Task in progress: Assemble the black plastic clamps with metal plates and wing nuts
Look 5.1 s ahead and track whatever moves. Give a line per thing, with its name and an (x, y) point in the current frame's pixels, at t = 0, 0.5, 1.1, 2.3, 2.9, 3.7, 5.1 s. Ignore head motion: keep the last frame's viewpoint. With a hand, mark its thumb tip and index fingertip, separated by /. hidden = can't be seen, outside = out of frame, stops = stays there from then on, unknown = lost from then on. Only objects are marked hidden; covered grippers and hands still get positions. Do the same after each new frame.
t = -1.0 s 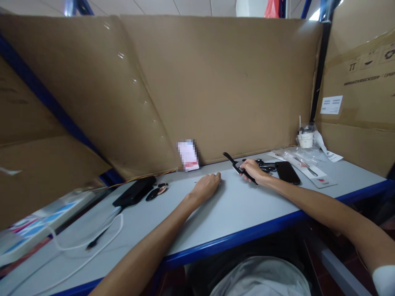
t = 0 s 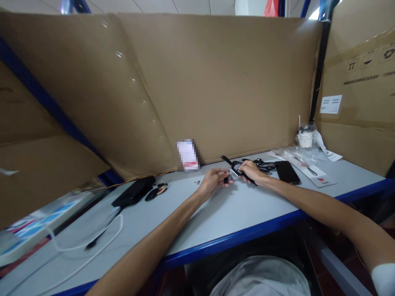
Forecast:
black wristwatch: (235, 169) (233, 177) (233, 176) stops
right hand: (239, 170)/(239, 170) (235, 173)/(236, 172) (234, 174)/(236, 173) (234, 176)/(234, 173) (234, 177)/(234, 174) (232, 177)/(233, 175) (231, 175)/(232, 174)

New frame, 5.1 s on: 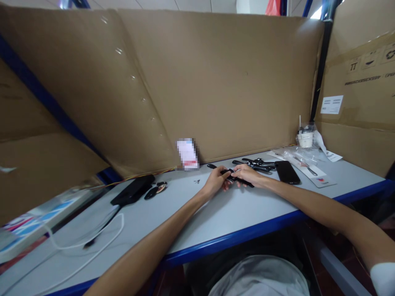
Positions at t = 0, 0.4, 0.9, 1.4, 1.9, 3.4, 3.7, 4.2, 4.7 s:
left hand: (235, 171)/(229, 174) (235, 172)/(231, 174) (234, 172)/(230, 175) (233, 171)/(229, 174) (233, 169)/(228, 169) (230, 168)/(229, 168) (230, 170)/(229, 171) (230, 171)/(230, 173) (229, 166)/(229, 165)
right hand: (231, 174)/(232, 174) (232, 172)/(233, 173) (232, 174)/(233, 173) (232, 171)/(233, 173) (231, 172)/(231, 173) (232, 172)/(231, 178) (230, 173)/(232, 180) (229, 172)/(232, 182) (229, 169)/(233, 178)

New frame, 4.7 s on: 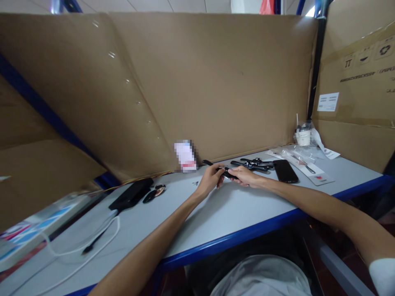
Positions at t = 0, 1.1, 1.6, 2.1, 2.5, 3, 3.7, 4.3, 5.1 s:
black wristwatch: (226, 172) (239, 154) (240, 152) (240, 154) (239, 154) (239, 154) (234, 160) (233, 160) (228, 167)
black wristwatch with shiny case: (250, 167) (250, 167) (247, 168) (243, 169) stops
small metal wing-shaped piece: (195, 183) (195, 183) (195, 183) (195, 183) (195, 183) (203, 182) (213, 180) (215, 172) (223, 169)
left hand: (227, 167)/(227, 166) (251, 185)/(252, 173) (246, 177)/(248, 174) (242, 177)/(241, 167) (233, 177)/(227, 170) (207, 174)/(202, 173) (210, 181)/(212, 181) (212, 174)/(216, 173) (222, 170)/(225, 169)
right hand: (227, 170)/(231, 179) (242, 152)/(241, 161) (243, 150)/(242, 159) (243, 151)/(243, 159) (242, 152)/(242, 160) (242, 153)/(242, 161) (238, 158)/(238, 169) (237, 158)/(239, 170) (232, 165)/(232, 175)

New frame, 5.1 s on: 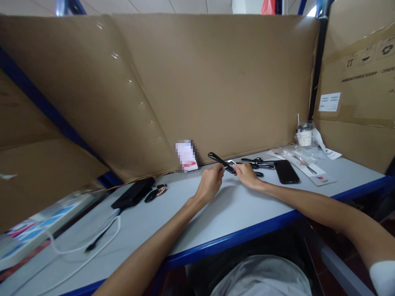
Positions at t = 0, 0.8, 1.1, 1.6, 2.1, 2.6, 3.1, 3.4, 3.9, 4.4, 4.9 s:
black wristwatch: (229, 167) (229, 171) (230, 173) (230, 175) (230, 174) (230, 175) stops
left hand: (222, 170)/(226, 169) (222, 177)/(223, 177) (223, 179)/(224, 178) (225, 179)/(225, 178) (223, 178)/(224, 177) (227, 174)/(226, 177) (227, 176)/(227, 181) (228, 176)/(228, 179) (228, 173)/(229, 183) (229, 176)/(229, 177) (229, 177)/(231, 174)
right hand: (233, 165)/(233, 175) (231, 170)/(233, 177) (232, 172)/(234, 177) (232, 175)/(234, 181) (231, 175)/(234, 181) (232, 175)/(234, 180) (231, 176)/(234, 181) (231, 176)/(235, 181) (232, 176)/(236, 181) stops

